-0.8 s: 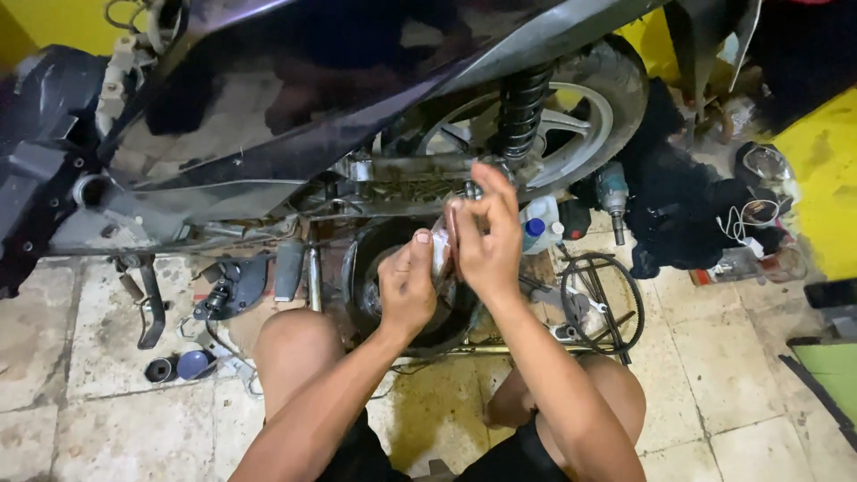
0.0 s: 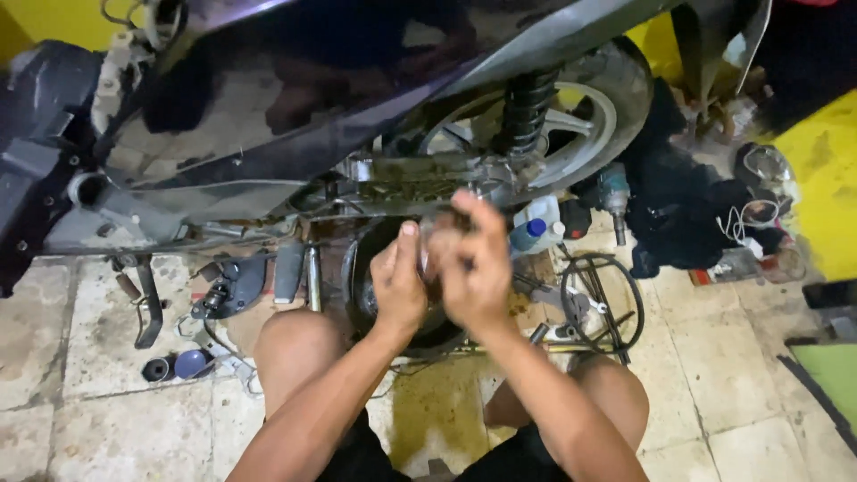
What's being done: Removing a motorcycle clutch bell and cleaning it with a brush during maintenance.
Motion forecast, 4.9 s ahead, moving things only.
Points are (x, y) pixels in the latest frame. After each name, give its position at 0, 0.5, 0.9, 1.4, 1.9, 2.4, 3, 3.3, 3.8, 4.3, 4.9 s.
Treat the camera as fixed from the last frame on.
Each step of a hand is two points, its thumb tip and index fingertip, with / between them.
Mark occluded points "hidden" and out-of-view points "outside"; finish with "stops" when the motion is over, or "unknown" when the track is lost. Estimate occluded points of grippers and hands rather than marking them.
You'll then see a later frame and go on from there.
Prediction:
reddish-brown sandpaper piece: (435, 260) (427, 266) (450, 238) (436, 273) (444, 275) (458, 246) (453, 243) (446, 251) (444, 262) (432, 285) (439, 266)
left hand: (409, 228)/(422, 274) (407, 225)/(425, 261) (404, 209)/(427, 244) (414, 223)/(433, 264) (415, 229)/(430, 271) (415, 231)/(430, 273) (410, 211)/(433, 241) (410, 218)/(431, 241) (416, 215)/(431, 220) stops
right hand: (444, 221)/(445, 235) (425, 243)/(430, 251) (448, 208)/(454, 221) (428, 232)/(442, 244) (437, 237)/(450, 250) (460, 208)/(467, 224) (452, 210)/(459, 226) (443, 218)/(453, 237) (439, 215)/(449, 225) (421, 241)/(434, 254) (430, 230)/(443, 245)

